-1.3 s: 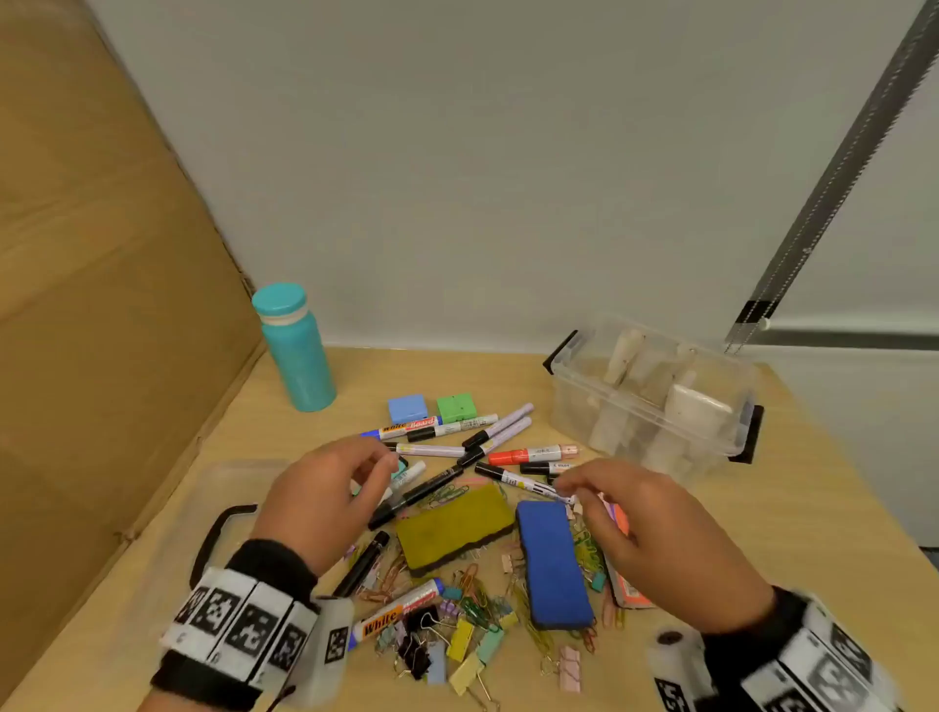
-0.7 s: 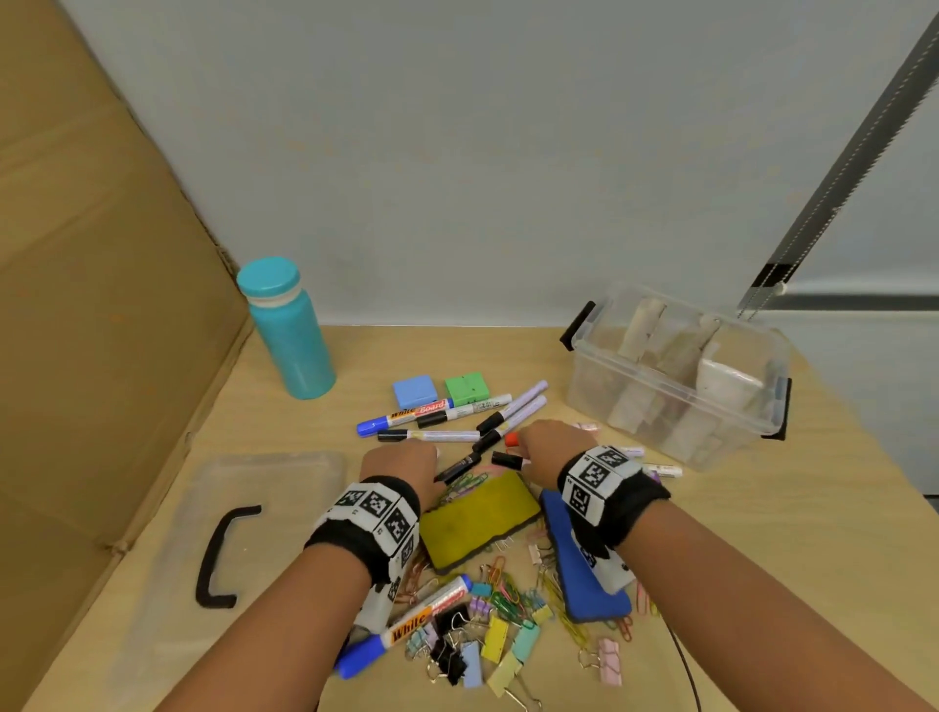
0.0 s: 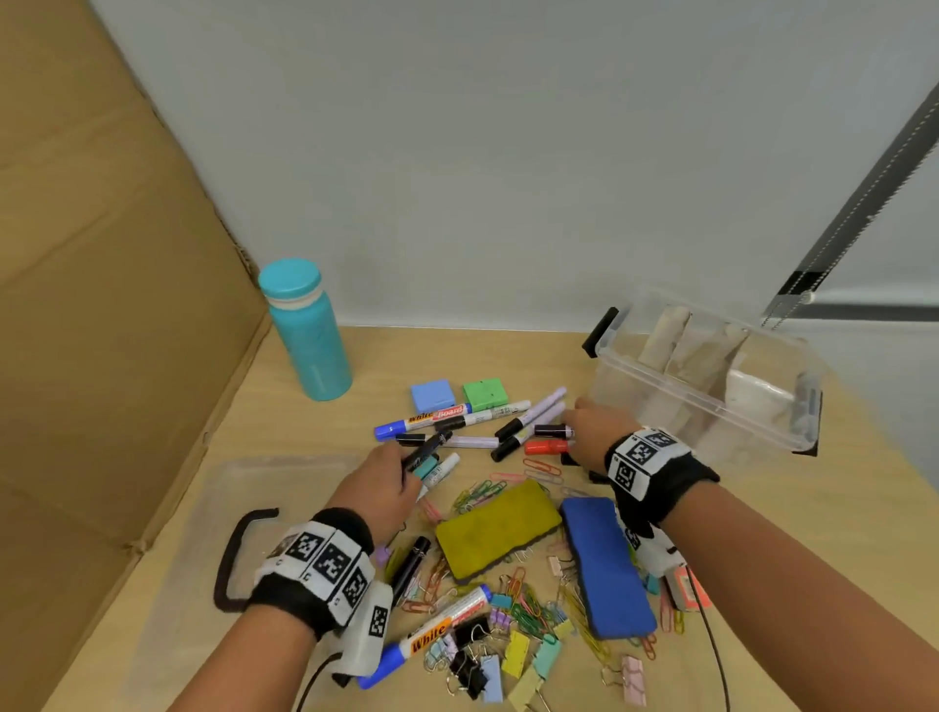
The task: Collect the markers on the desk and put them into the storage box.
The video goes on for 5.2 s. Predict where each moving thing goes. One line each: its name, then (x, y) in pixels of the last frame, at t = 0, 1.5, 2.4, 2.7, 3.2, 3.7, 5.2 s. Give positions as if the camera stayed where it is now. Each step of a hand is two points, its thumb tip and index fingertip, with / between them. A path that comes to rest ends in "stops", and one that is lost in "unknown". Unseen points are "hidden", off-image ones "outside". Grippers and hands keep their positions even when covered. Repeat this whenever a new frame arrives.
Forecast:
black marker: (425, 451) (485, 429) (503, 434) (552, 422) (723, 348) (732, 379) hidden
black marker: (408, 568) (408, 568) (408, 568) (408, 568) (408, 568) (408, 568) (394, 548)
white marker with black cap: (558, 430) (692, 338) (704, 383) hidden hidden hidden hidden
white marker with black cap: (439, 473) (492, 438) (511, 444) (561, 429) hidden hidden hidden
white marker with black cap: (665, 480) (665, 480) (665, 480) (665, 480) (665, 480) (665, 480) (585, 466)
left hand: (415, 468)/(409, 465) (482, 450)/(471, 454) (496, 455)/(488, 459) (555, 447)/(548, 428) (700, 361)/(691, 356) (722, 371)/(725, 334) (417, 503)/(413, 502)
right hand: (568, 442)/(562, 422) (692, 360)/(673, 335) (725, 380)/(692, 367) (770, 390)/(793, 366) (769, 393)/(794, 365) (770, 394)/(793, 362) (630, 467)/(616, 454)

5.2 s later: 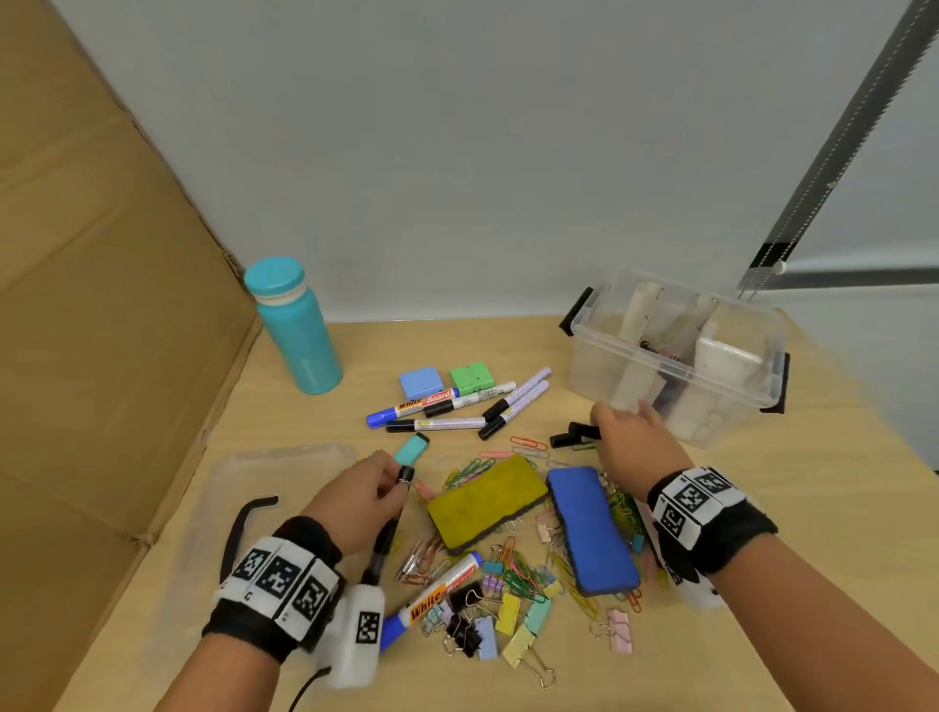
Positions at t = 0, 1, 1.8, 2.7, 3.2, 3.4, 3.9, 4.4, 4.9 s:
teal marker with black cap: (409, 452) (405, 459) (446, 428) (450, 436) (459, 434) (485, 419) (604, 384) (648, 349) (648, 349)
black marker: (389, 526) (394, 445) (442, 416) (448, 421) (457, 420) (482, 412) (568, 392) (530, 400) (630, 354)
white marker with black cap: (585, 430) (581, 410) (658, 318) (666, 346) (666, 346) hidden hidden hidden hidden
white marker with black cap: (569, 439) (587, 418) (648, 327) (676, 302) hidden hidden hidden hidden hidden
left hand: (408, 480)/(404, 480) (399, 472)/(385, 450) (451, 442)/(434, 426) (459, 445)/(443, 424) (469, 441)/(454, 421) (501, 427)/(483, 411) (582, 399)/(582, 396) (532, 412)/(539, 376) (619, 388)/(632, 338)
right hand: (610, 436)/(597, 425) (577, 426)/(576, 410) (656, 332)/(662, 321) (685, 302)/(677, 293) (711, 323)/(679, 313) (698, 355)/(669, 334) (641, 354)/(632, 332) (713, 286)/(719, 251) (740, 363)/(765, 335)

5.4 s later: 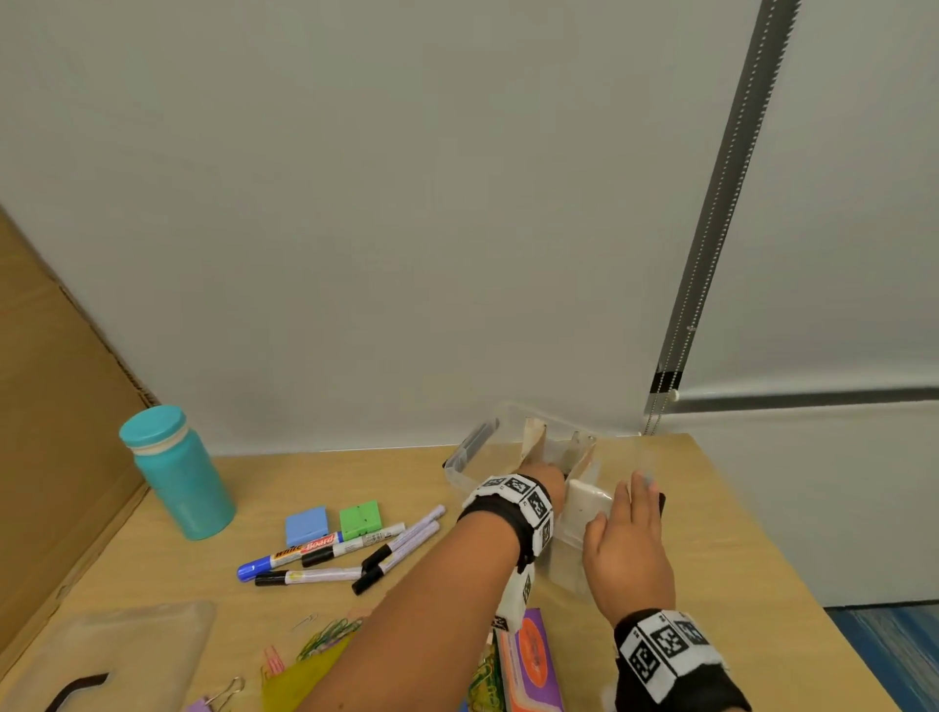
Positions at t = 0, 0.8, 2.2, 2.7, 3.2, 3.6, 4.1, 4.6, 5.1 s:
blue-capped whiteboard marker: outside outside outside outside outside outside outside outside (400, 537)
blue-capped whiteboard marker: (289, 555) (289, 555) (289, 555) (289, 555) (289, 555) (289, 555) (289, 555) (292, 556) (297, 528)
black marker: (510, 498) (553, 490) (553, 490) (553, 490) (553, 490) (553, 490) (553, 490) (553, 490) hidden
lavender marker with black cap: (403, 537) (403, 537) (400, 533) (400, 534) (404, 532) (310, 608) outside outside (405, 495)
lavender marker with black cap: (396, 558) (396, 558) (381, 547) (393, 562) (398, 544) (322, 619) outside outside (405, 510)
white marker with black cap: (354, 545) (354, 545) (346, 538) (342, 555) (331, 544) (245, 548) (232, 543) (270, 551) (259, 538)
lavender marker with black cap: (308, 575) (308, 575) hidden (329, 561) (328, 551) (252, 551) (234, 544) (267, 557) (259, 542)
left hand: (550, 494)/(546, 485) (344, 623)/(365, 599) (317, 553)/(326, 541) (311, 569)/(318, 550) (299, 574)/(313, 554) (229, 593)/(229, 576) (222, 565)/(221, 562) (254, 578)/(249, 567) (253, 567)/(243, 559)
right hand: (604, 511)/(627, 477) (594, 522)/(607, 485) (423, 554)/(416, 542) (426, 547)/(414, 528) (428, 550)/(424, 532) (330, 635)/(342, 623) outside outside/(286, 706) (439, 507)/(419, 491)

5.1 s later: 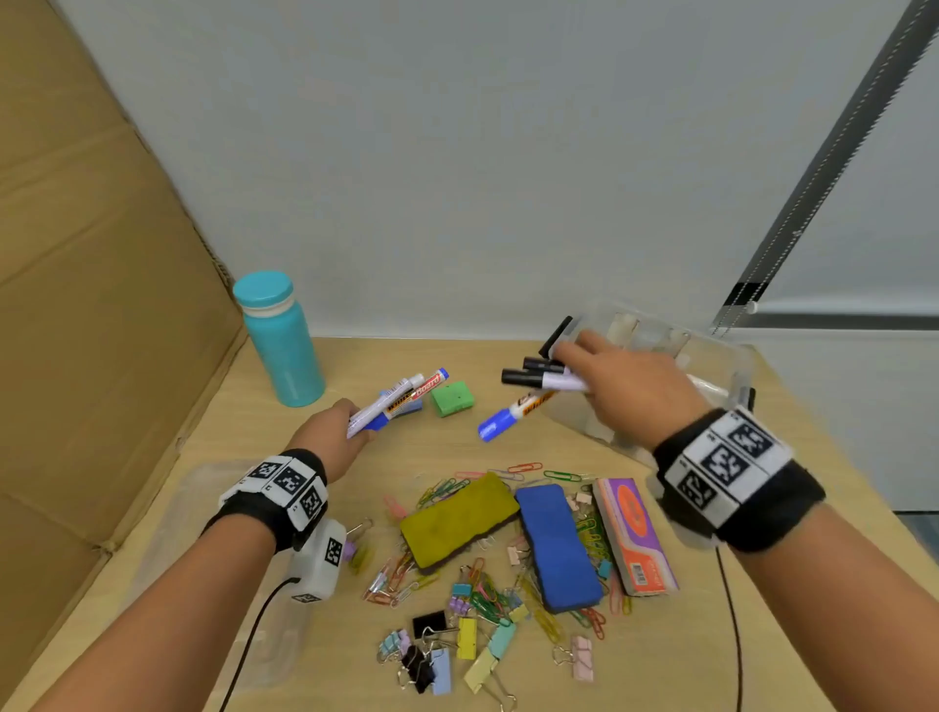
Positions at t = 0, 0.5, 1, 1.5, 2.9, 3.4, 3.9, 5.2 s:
blue-capped whiteboard marker: (519, 410) (659, 353) (637, 374) (637, 374) (637, 374) hidden hidden hidden
blue-capped whiteboard marker: (408, 399) (466, 390) (503, 399) (516, 404) (595, 361) (639, 372) stops
lavender marker with black cap: (549, 366) (667, 306) hidden hidden hidden hidden hidden hidden
lavender marker with black cap: (546, 380) (660, 316) (640, 308) (642, 345) (653, 381) hidden hidden hidden
white marker with black cap: (381, 404) (434, 399) (468, 408) (481, 413) (564, 371) (634, 336) (656, 331) (626, 366)
lavender marker with black cap: (387, 405) (443, 398) (477, 409) (491, 413) (566, 377) (646, 334) (663, 336) (649, 376)
left hand: (370, 430)/(357, 424) (433, 423)/(419, 419) (470, 425)/(459, 420) (485, 428)/(473, 419) (570, 388)/(554, 388) (650, 348)/(621, 346) (658, 353)/(640, 347) (521, 422)/(532, 409)
right hand: (582, 379)/(560, 364) (705, 311)/(683, 307) (653, 322)/(655, 317) (651, 358)/(639, 359) (701, 386)/(734, 363) (702, 387)/(732, 364) (704, 389)/(727, 364) (706, 397)/(721, 369)

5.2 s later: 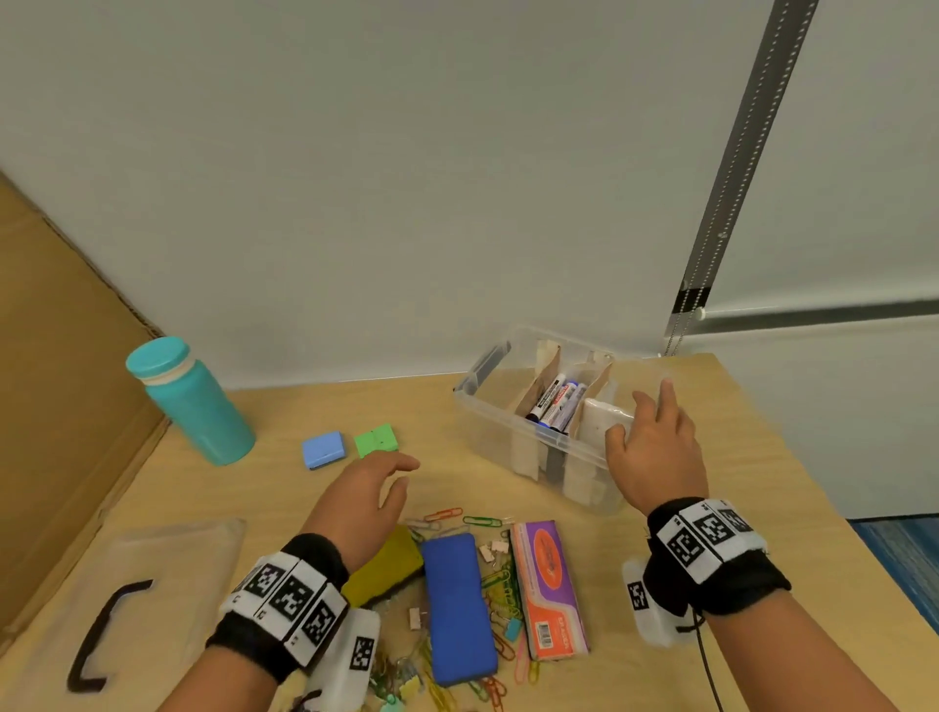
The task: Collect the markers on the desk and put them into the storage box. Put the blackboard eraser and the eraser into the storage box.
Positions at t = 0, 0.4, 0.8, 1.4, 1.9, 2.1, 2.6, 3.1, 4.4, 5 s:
blue blackboard eraser: (459, 606) (459, 606) (469, 617) (431, 540) (350, 457) (345, 452) (333, 459) (325, 462) (359, 472) (363, 481)
orange and purple blackboard eraser: (549, 589) (549, 589) (534, 574) (536, 496) (510, 440) (525, 409) (503, 364) (494, 381) (496, 422) (496, 422)
left hand: (405, 475)/(422, 459) (403, 584)/(433, 530) (438, 611)/(489, 579) (417, 582)/(440, 504) (351, 489)/(368, 447) (351, 482)/(357, 449) (341, 482)/(342, 448) (329, 489)/(333, 448) (365, 502)/(371, 458) (342, 483)/(379, 478)
right hand: (617, 428)/(638, 395) (512, 507)/(511, 482) (522, 594)/(543, 531) (538, 483)/(523, 481) (549, 432)/(523, 424) (568, 408)/(540, 399) (499, 350)/(517, 373) (498, 371)/(509, 372) (388, 513)/(391, 502) (410, 501)/(400, 486)

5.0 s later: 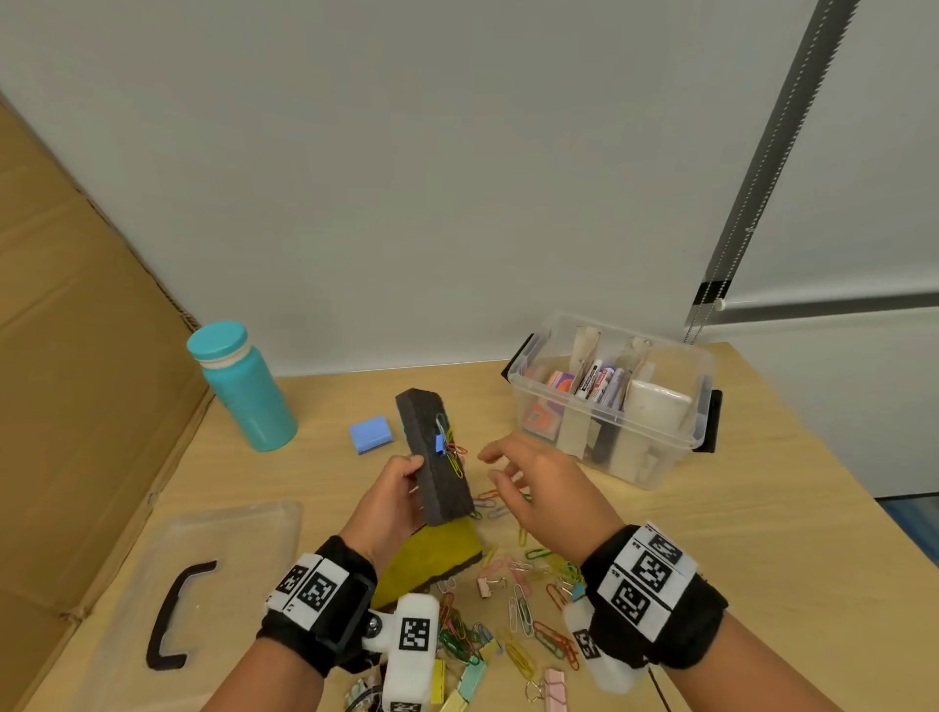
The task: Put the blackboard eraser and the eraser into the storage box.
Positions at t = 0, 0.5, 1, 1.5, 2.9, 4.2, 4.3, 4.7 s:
blue blackboard eraser: (434, 457) (436, 456) (442, 465) (424, 456) (379, 490) (394, 486) (396, 487) (406, 498)
yellow blackboard eraser: (428, 559) (428, 559) (428, 559) (428, 559) (461, 472) (432, 484) (432, 487) (441, 495)
left hand: (420, 457)/(449, 453) (417, 451)/(454, 463) (424, 444)/(463, 462) (405, 432)/(443, 454) (402, 461)/(408, 478) (428, 465)/(439, 462) (430, 469)/(441, 465) (442, 475)/(456, 474)
right hand: (492, 471)/(479, 458) (474, 500)/(479, 499) (475, 473)/(470, 446) (492, 504)/(488, 504) (497, 466)/(472, 475) (515, 536)/(509, 538) (505, 516)/(505, 518) (466, 510)/(463, 504)

